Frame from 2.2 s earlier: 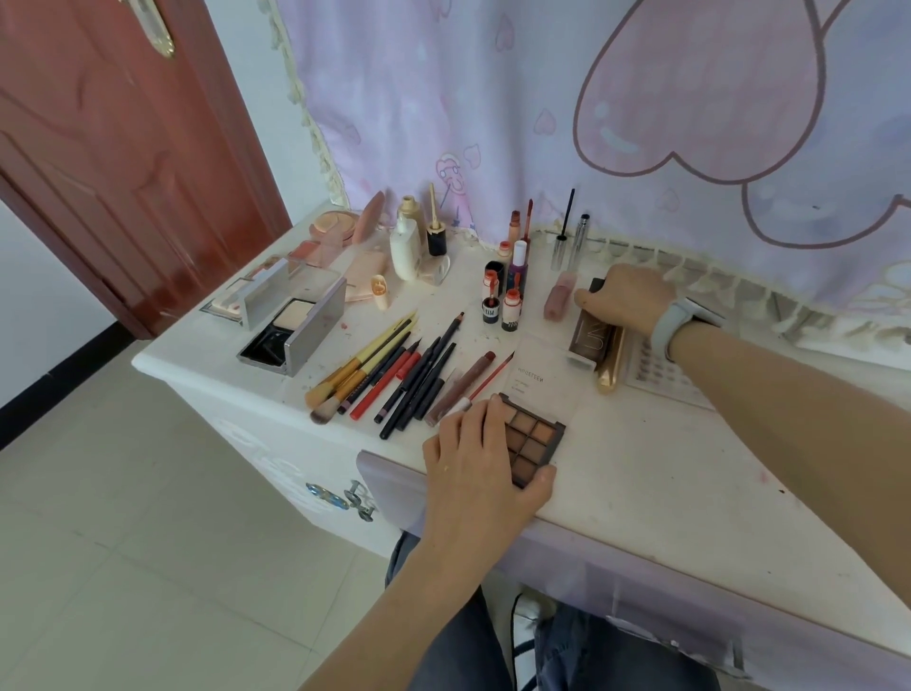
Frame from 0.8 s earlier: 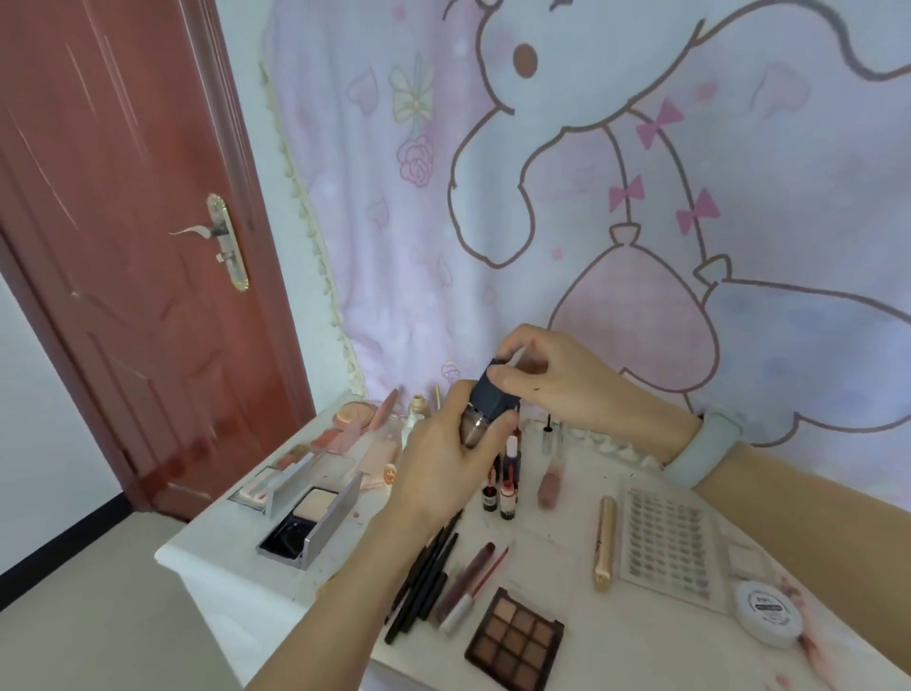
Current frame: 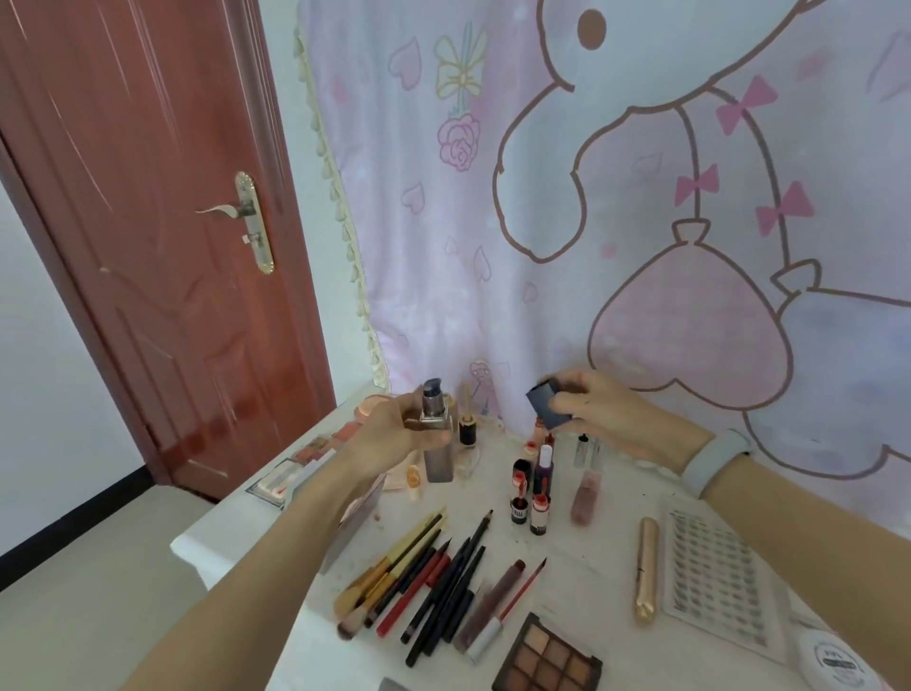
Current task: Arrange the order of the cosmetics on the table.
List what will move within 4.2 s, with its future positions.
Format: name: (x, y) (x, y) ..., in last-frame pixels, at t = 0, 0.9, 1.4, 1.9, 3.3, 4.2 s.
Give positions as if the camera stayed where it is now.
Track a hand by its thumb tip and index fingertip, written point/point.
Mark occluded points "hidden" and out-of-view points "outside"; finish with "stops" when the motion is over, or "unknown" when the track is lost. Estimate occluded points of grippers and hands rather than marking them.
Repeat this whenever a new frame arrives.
glass foundation pump bottle: (437, 435) (443, 458) (449, 467) stops
black square foundation cap: (549, 403) (472, 482) stops
gold mascara tube: (646, 581) (646, 581) (646, 581) (635, 586) outside outside
gold-handled mascara wand: (648, 534) (648, 534) (648, 534) (649, 526) (618, 667) outside
left hand: (449, 438)/(449, 417) (449, 468)/(452, 438) (457, 400)/(458, 380) (529, 513)/(533, 491) outside outside
right hand: (544, 407)/(529, 389) (472, 481)/(477, 466) (553, 424)/(544, 419) (620, 592)/(606, 575) (619, 670)/(596, 664) outside

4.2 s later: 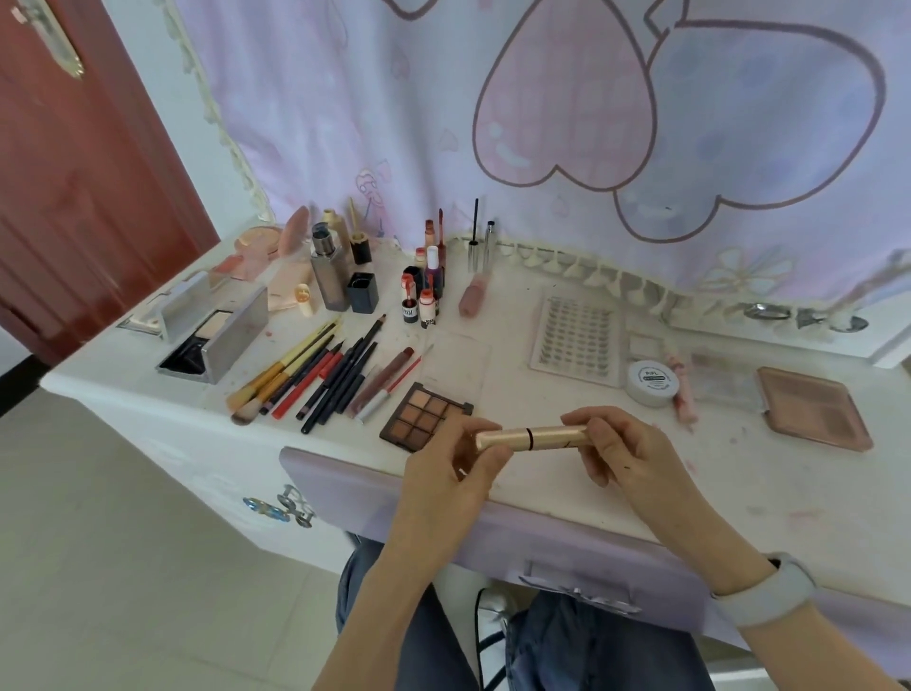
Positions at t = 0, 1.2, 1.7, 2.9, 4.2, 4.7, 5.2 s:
gold mascara tube: (559, 437) (566, 376) (491, 335) (500, 415) (493, 411) (482, 412) (482, 412)
gold-handled mascara wand: (501, 440) (581, 351) (547, 412) (542, 431) (511, 423) stops
left hand: (507, 439)/(507, 437) (569, 395)/(582, 389) (515, 336)/(525, 331) (504, 432)/(485, 435) (487, 448)/(473, 433) (464, 423)/(455, 403) (427, 310)/(421, 285)
right hand: (588, 419)/(561, 421) (583, 357)/(578, 330) (536, 418)/(525, 406) (546, 453)/(544, 429) (520, 444)/(524, 427) (536, 403)/(531, 386) (490, 293)/(461, 285)

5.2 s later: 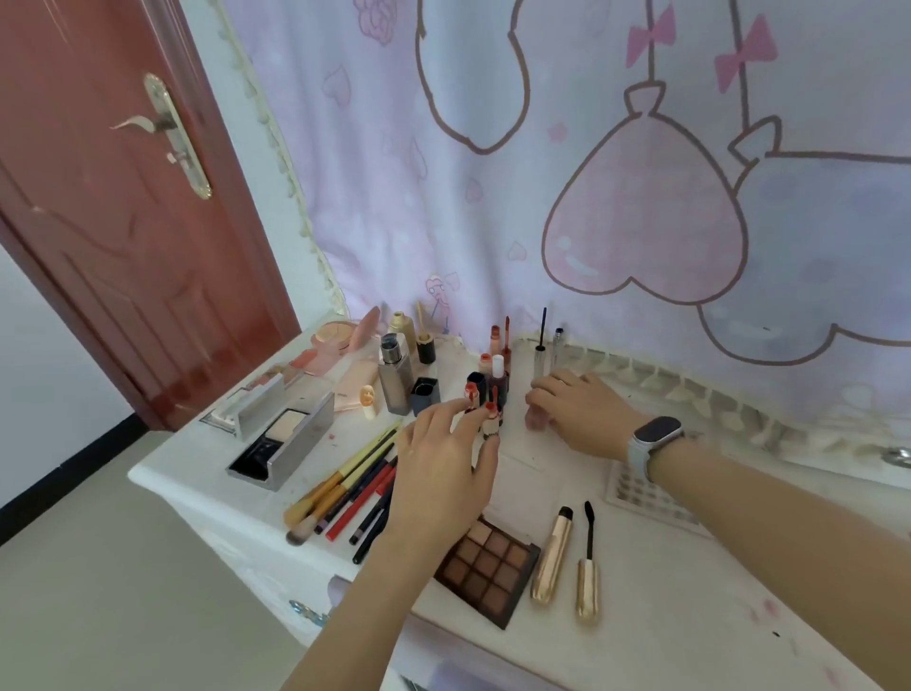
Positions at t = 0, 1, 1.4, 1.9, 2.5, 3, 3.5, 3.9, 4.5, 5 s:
pink lip gloss bottle: (535, 416) (611, 414) (638, 402) (658, 378) (645, 414) (557, 337) (547, 375) (543, 386) hidden hidden
pink lip gloss applicator cap: (575, 401) (651, 402) (701, 395) (734, 367) (708, 376) (667, 315) (586, 376) (570, 384) hidden hidden
false eyelash tray: (652, 494) (652, 494) (652, 494) (652, 494) (652, 494) (652, 494) (652, 494) (652, 494) (664, 465) (714, 426)
clear eyelash tray lid: (652, 494) (652, 494) (652, 494) (652, 494) (652, 494) (652, 494) (652, 494) (652, 494) (664, 465) (699, 439)
left hand: (491, 433)/(486, 403) (621, 402)/(614, 379) (652, 400)/(635, 369) (663, 374)/(660, 351) (685, 375)/(683, 433) (567, 336)/(571, 333) (555, 382)/(549, 376) (545, 374)/(542, 362) (594, 356)/(588, 338) (617, 377)/(623, 361)
right hand: (557, 403)/(526, 391) (651, 359)/(660, 384) (680, 333)/(660, 388) (722, 352)/(704, 367) (737, 377)/(701, 364) (655, 324)/(654, 316) (577, 376)/(583, 384) (563, 378)/(564, 375) (630, 495)/(622, 419) (681, 397)/(667, 374)

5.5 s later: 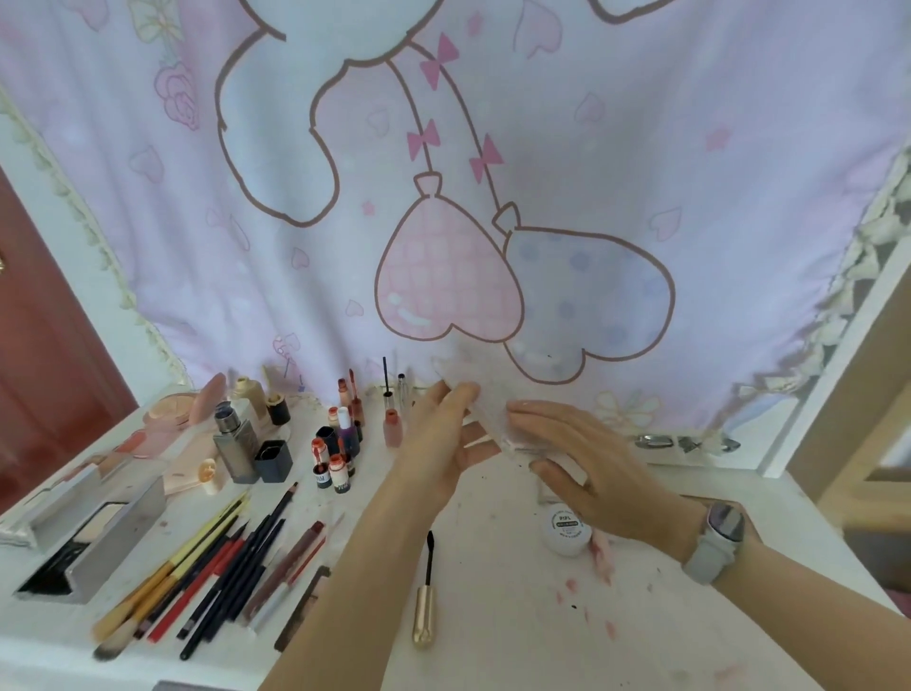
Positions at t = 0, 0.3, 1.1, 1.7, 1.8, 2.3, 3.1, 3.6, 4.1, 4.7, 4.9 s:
false eyelash tray: (501, 419) (482, 419) (484, 427) (458, 413) (459, 414) (473, 451) (477, 453) (483, 446) (477, 443) stops
clear eyelash tray lid: (501, 419) (481, 419) (488, 424) (495, 437) (496, 438) (546, 400) (539, 387) (544, 393) stops
left hand: (482, 388)/(492, 380) (437, 392)/(461, 395) (412, 355)/(459, 374) (497, 387)/(413, 366) (491, 391)/(424, 370) (463, 401)/(442, 411) (495, 505)/(456, 417) (489, 485)/(474, 417) (530, 545)/(525, 510) (543, 562)/(542, 525) (553, 565)/(537, 503)
right hand: (528, 448)/(510, 412) (574, 421)/(532, 377) (514, 434)/(481, 416) (510, 444)/(520, 462) (506, 443)/(501, 456) (557, 402)/(561, 425) (550, 405)/(549, 393) (560, 444)/(551, 420) (561, 557)/(556, 511) (570, 546)/(598, 531) (570, 548)/(599, 545)

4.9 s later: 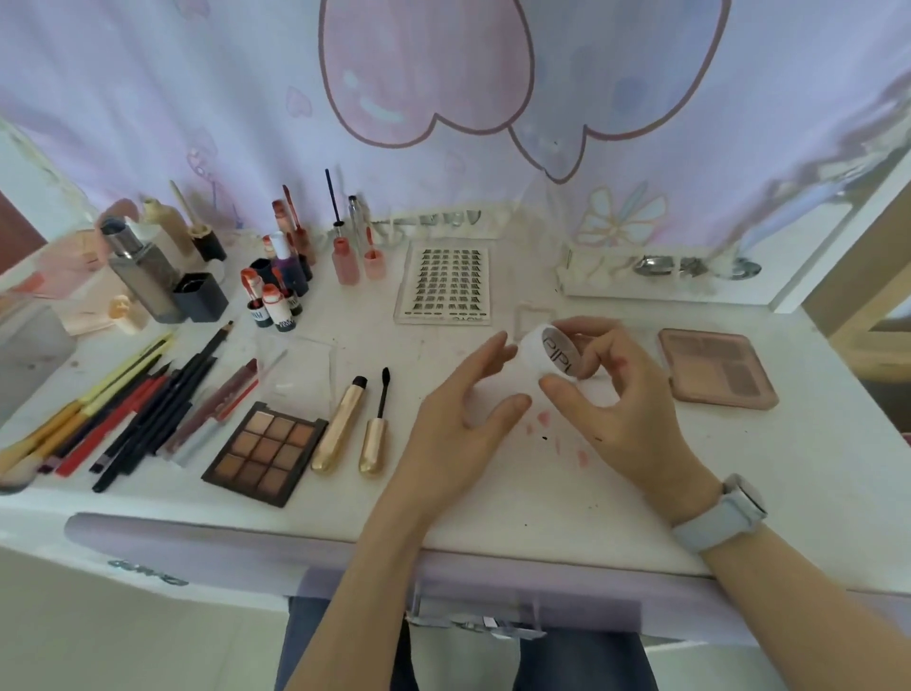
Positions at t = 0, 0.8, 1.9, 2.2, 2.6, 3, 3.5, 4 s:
round white concealer jar: (545, 355) (525, 375) (450, 321) (338, 267) (342, 311) (337, 326) (330, 325) (320, 325)
round clear lid with black lettering: (558, 352) (539, 371) (534, 314) (456, 313) (392, 329) (376, 343) stops
left hand: (525, 394)/(510, 329) (542, 410)/(523, 346) (468, 348)/(440, 285) (354, 300)/(352, 247) (345, 331)/(351, 296) (335, 340)/(348, 283) (361, 266)/(360, 247) (512, 395)/(516, 361)
right hand: (546, 373)/(581, 368) (536, 385)/(538, 315) (524, 322)/(539, 282) (429, 325)/(447, 291) (369, 336)/(389, 301) (373, 350)/(370, 296) (418, 334)/(407, 314) (537, 334)/(546, 317)

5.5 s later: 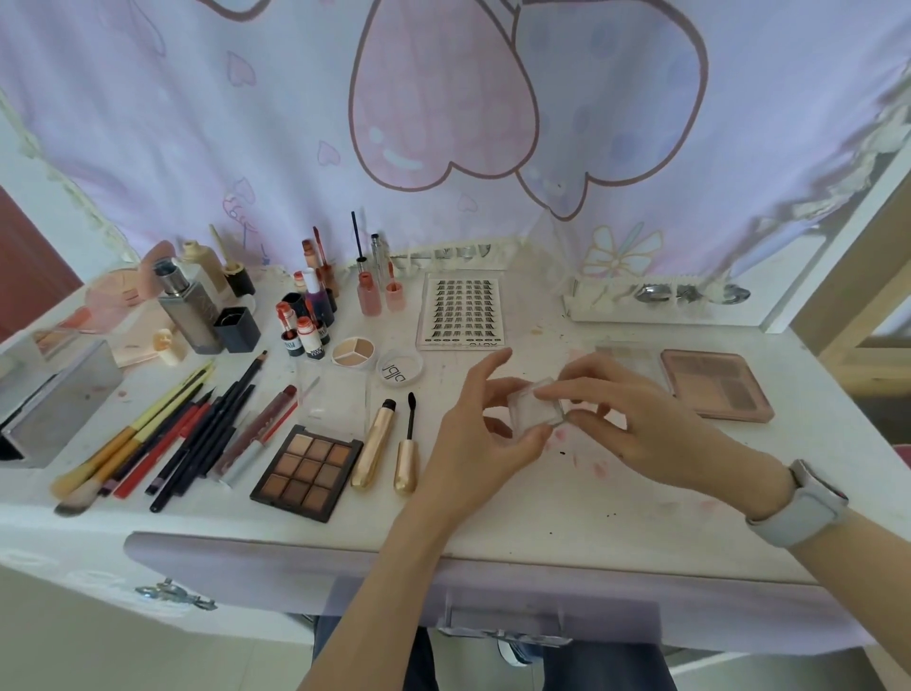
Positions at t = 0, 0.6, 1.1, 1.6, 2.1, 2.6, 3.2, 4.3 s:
small clear square compact: (535, 407) (523, 405) (508, 384) (464, 380) stops
slim pink cosmetic tube: hidden hidden hidden hidden (582, 379) (549, 415) (468, 365) (329, 251)
slim pink tube's applicator cap: hidden hidden hidden hidden (579, 363) (594, 403) (508, 361) (438, 247)
left hand: (554, 425)/(518, 346) (515, 394)/(527, 385) (502, 378)/(491, 351) (498, 431)/(483, 389) (526, 464)/(525, 435) (562, 441)/(548, 364) (470, 354)/(458, 359) (343, 255)/(347, 248)
right hand: (565, 408)/(532, 386) (542, 419)/(529, 395) (554, 349)/(551, 365) (513, 359)/(515, 342) (557, 407)/(567, 377) (590, 381)/(575, 394) (492, 311)/(475, 337) (438, 239)/(422, 249)

